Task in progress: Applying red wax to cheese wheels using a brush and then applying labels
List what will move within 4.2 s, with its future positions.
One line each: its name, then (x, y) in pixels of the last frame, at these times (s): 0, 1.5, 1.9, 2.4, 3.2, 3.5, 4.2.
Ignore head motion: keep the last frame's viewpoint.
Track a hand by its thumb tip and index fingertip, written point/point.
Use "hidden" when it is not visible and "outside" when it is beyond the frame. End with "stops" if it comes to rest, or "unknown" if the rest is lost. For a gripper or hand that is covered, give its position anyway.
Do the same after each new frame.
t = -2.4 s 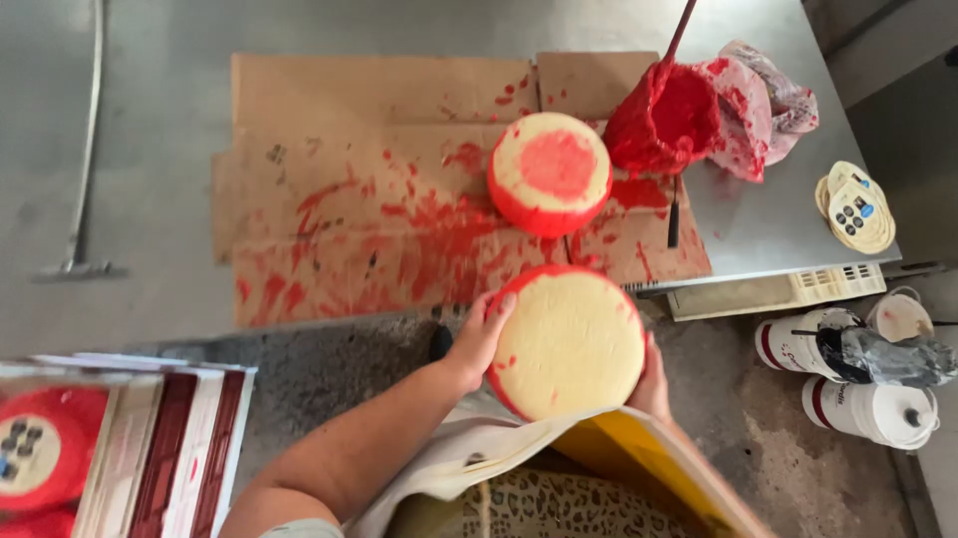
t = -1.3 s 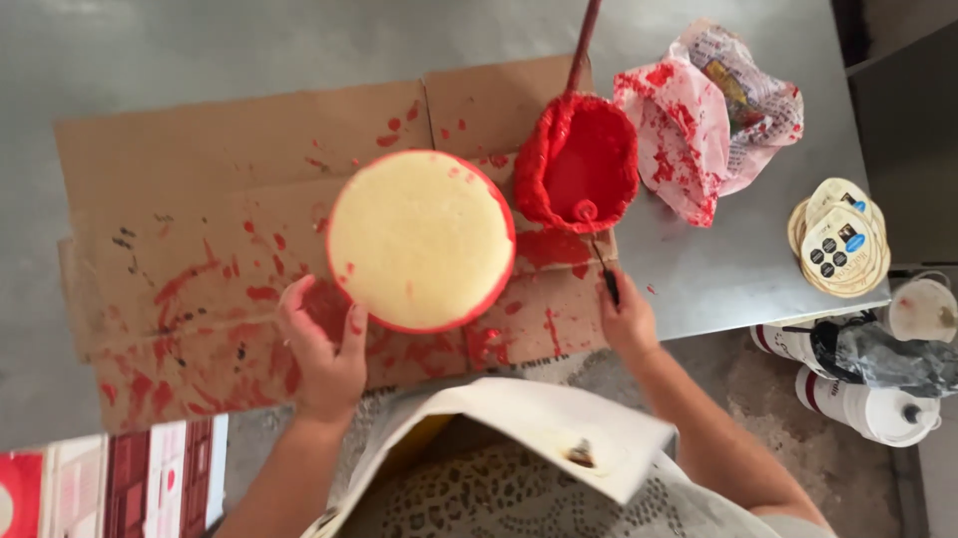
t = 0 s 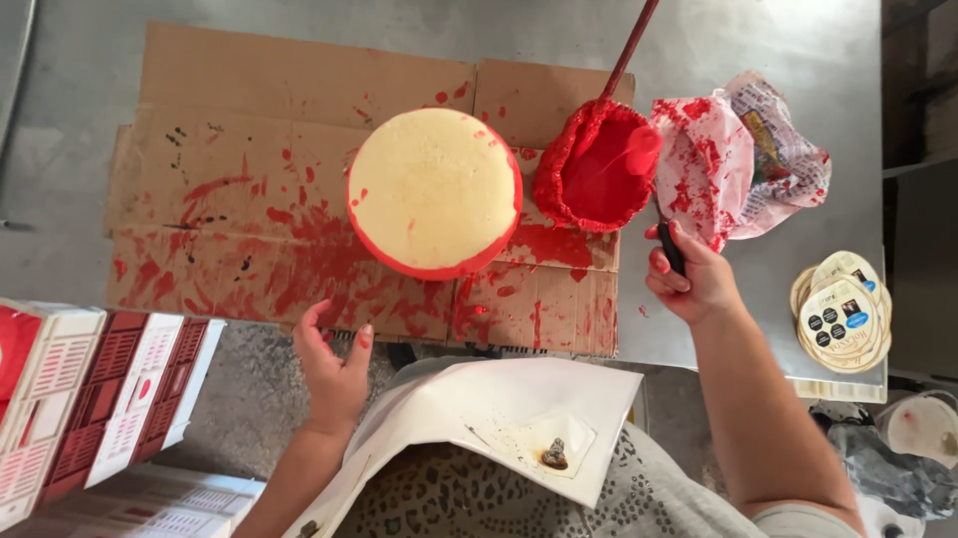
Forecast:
small paint roller with black handle: (644, 158) (482, 102) (519, 130) (527, 177) (516, 128) (514, 214) (519, 174)
left hand: (367, 329)/(323, 306) (338, 303)/(299, 275) (354, 225)/(325, 196) (374, 145)/(367, 143) (351, 150)/(348, 151) (360, 146)/(352, 148) (359, 144)/(354, 146)
right hand: (676, 225)/(651, 230) (536, 186)/(534, 163) (558, 196)/(554, 206) (560, 240)/(559, 245) (537, 214)/(534, 201) (541, 286)/(540, 260) (541, 246)/(540, 230)

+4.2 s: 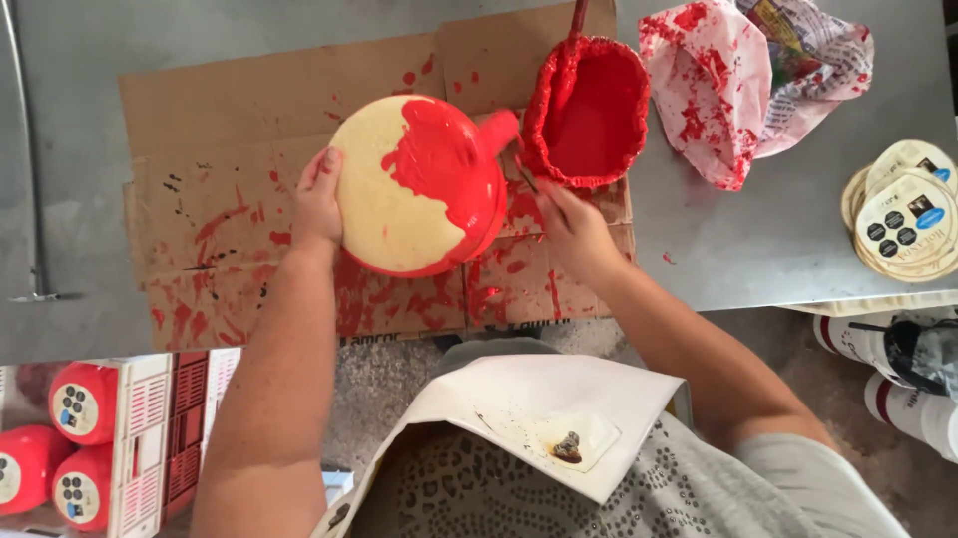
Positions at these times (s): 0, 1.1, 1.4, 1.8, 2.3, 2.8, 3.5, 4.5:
small paint roller with black handle: (494, 139) (465, 107) (470, 169) (490, 186) (502, 170) (491, 201) (474, 183) (472, 181)
left hand: (332, 145)/(330, 147) (319, 178)/(320, 183) (321, 179)/(329, 185) (323, 160)/(307, 164) (335, 116)/(340, 131) (319, 182)/(317, 192) (314, 189)/(320, 204) (281, 169)/(287, 175)
right hand: (538, 209)/(535, 192) (516, 177)/(512, 160) (537, 212)/(527, 186) (560, 229)/(554, 201) (564, 215)/(560, 194) (543, 256)/(540, 235) (534, 238)/(523, 251) (547, 224)/(537, 197)

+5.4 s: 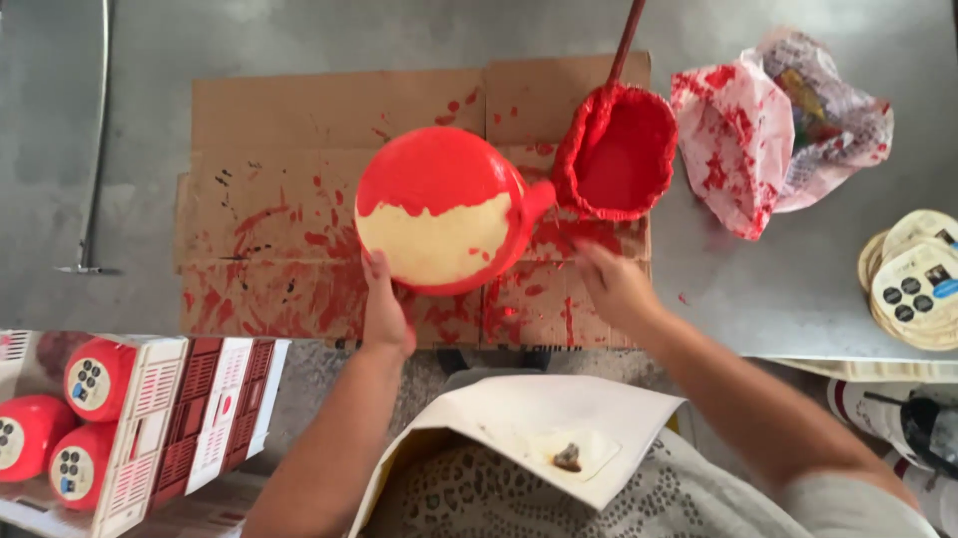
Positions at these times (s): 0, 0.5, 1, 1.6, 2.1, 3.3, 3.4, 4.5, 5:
small paint roller with black handle: (530, 212) (495, 187) (490, 179) (499, 139) (515, 145) (477, 189) (489, 201) (471, 231) (472, 275)
left hand: (366, 241)/(359, 238) (423, 262)/(367, 239) (421, 260)/(388, 246) (400, 257)/(399, 248) (414, 244)/(435, 253) (403, 331)/(420, 328) (395, 331)/(412, 327) (330, 358)/(341, 356) (305, 369)/(324, 364)
right hand: (579, 255)/(574, 247) (582, 230)/(566, 209) (543, 220)/(528, 197) (539, 206)/(537, 195) (556, 216)/(546, 213) (547, 229)/(534, 206) (557, 242)/(545, 217) (543, 309)/(534, 281) (492, 356)/(483, 372)

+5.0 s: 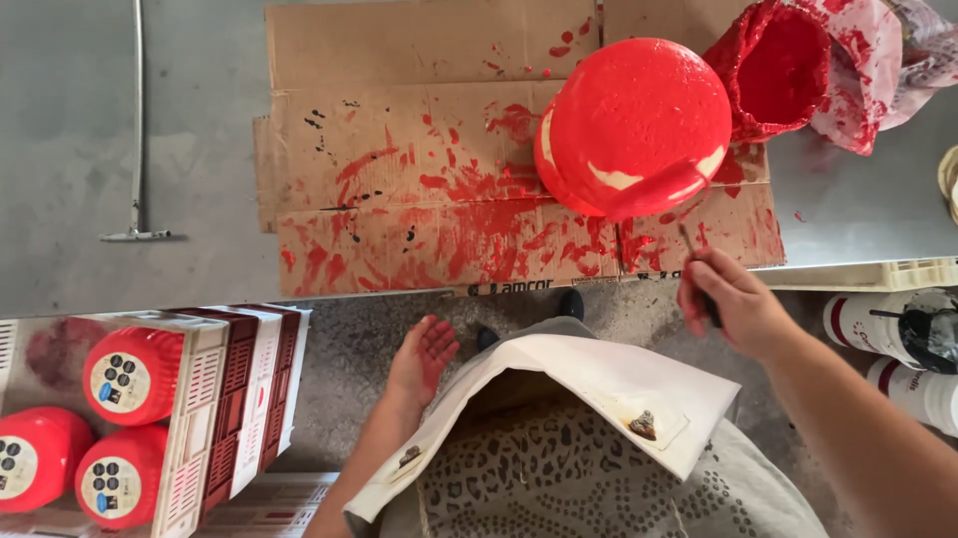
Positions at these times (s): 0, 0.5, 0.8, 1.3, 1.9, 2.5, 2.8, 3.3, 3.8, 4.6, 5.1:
small paint roller with black handle: (662, 188) (621, 193) (576, 167) (713, 187) (623, 180) (671, 165) (675, 164) (659, 155) (711, 133) (734, 126) (725, 157)
left hand: (423, 324)/(435, 319) (420, 328)/(427, 325) (425, 333)/(433, 328) (411, 341)/(422, 340) (447, 329)/(449, 326) (442, 334)/(447, 332) (445, 329)/(447, 325) (461, 317)/(461, 315) (459, 316)/(455, 316) (470, 311)/(460, 305) (471, 313)/(466, 307)
right hand: (691, 267)/(680, 284) (679, 241)/(676, 268) (605, 230)/(614, 241) (742, 245)/(749, 278) (643, 242)/(641, 265) (713, 216)/(708, 248) (716, 215)/(714, 248) (687, 219)/(682, 251) (708, 212)/(698, 246) (729, 194)/(711, 226) (774, 211)/(771, 256)

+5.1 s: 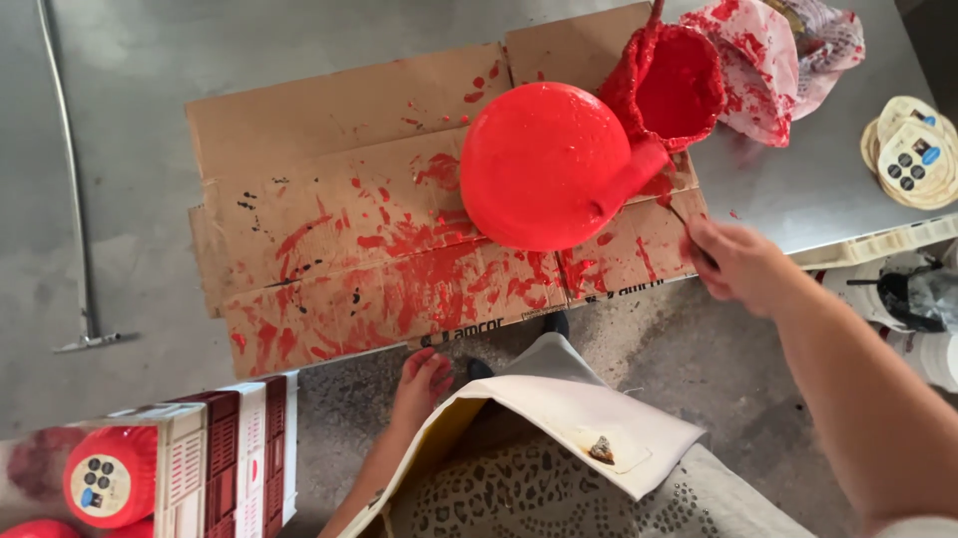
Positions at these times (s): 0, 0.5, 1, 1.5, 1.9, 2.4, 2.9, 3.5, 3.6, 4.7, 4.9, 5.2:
small paint roller with black handle: (632, 178) (552, 164) (488, 112) (562, 176) (634, 175) (466, 179) (588, 249) (574, 58) (521, 80) (615, 172) (610, 135) (510, 83)
left hand: (436, 358)/(431, 352) (431, 368)/(427, 362) (433, 358)/(426, 352) (420, 376)/(418, 371) (425, 377)/(424, 373) (417, 389)/(419, 385) (424, 376)/(425, 373) (467, 344)/(466, 344) (472, 345)/(474, 344) (480, 357)/(484, 356) (485, 369)/(487, 365) (494, 388)/(494, 384)
right hand: (687, 222)/(693, 267) (624, 167)/(638, 170) (568, 123)/(580, 109) (716, 195)/(663, 206) (709, 217)/(723, 204) (521, 240)/(517, 236) (636, 288)/(638, 317) (638, 112)/(652, 127) (611, 113)/(618, 123) (674, 204)/(673, 233) (688, 145)/(679, 160) (581, 39)/(615, 64)

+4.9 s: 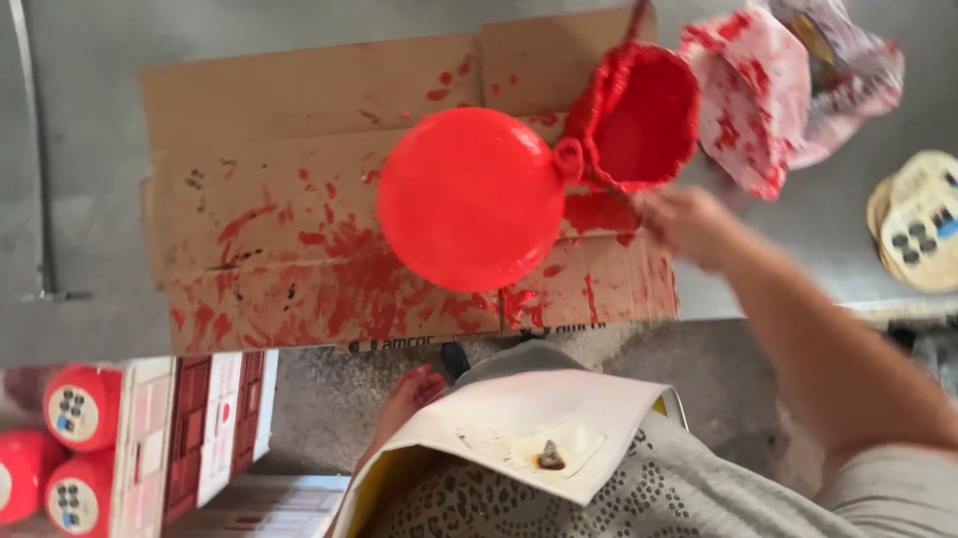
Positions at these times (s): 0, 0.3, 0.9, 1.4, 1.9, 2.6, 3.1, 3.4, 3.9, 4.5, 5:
small paint roller with black handle: (569, 161) (456, 96) (514, 142) (421, 204) (660, 157) (593, 173) stops
round Queso Holanda label: (924, 230) (924, 230) (924, 230) (924, 230) (924, 230) (924, 230) (907, 224) (953, 215) (514, 123) (466, 193) (467, 191)
left hand: (422, 374)/(428, 368) (424, 395)/(427, 390) (415, 389)/(420, 383) (411, 365)/(418, 360) (411, 356)/(419, 354) (402, 395)/(406, 395) (435, 405)/(427, 399) (462, 345)/(447, 339) (460, 365)/(450, 360) (408, 275)/(381, 246) (469, 247)/(445, 152)
right hand: (635, 196)/(624, 210) (508, 72)/(549, 103) (581, 169)/(602, 159) (497, 238)/(525, 228) (673, 238)/(664, 264) (826, 200)/(877, 189) (870, 245)/(909, 233) (940, 237)/outside (561, 187)/(563, 189) (509, 243)/(507, 206) (498, 239)/(501, 156)

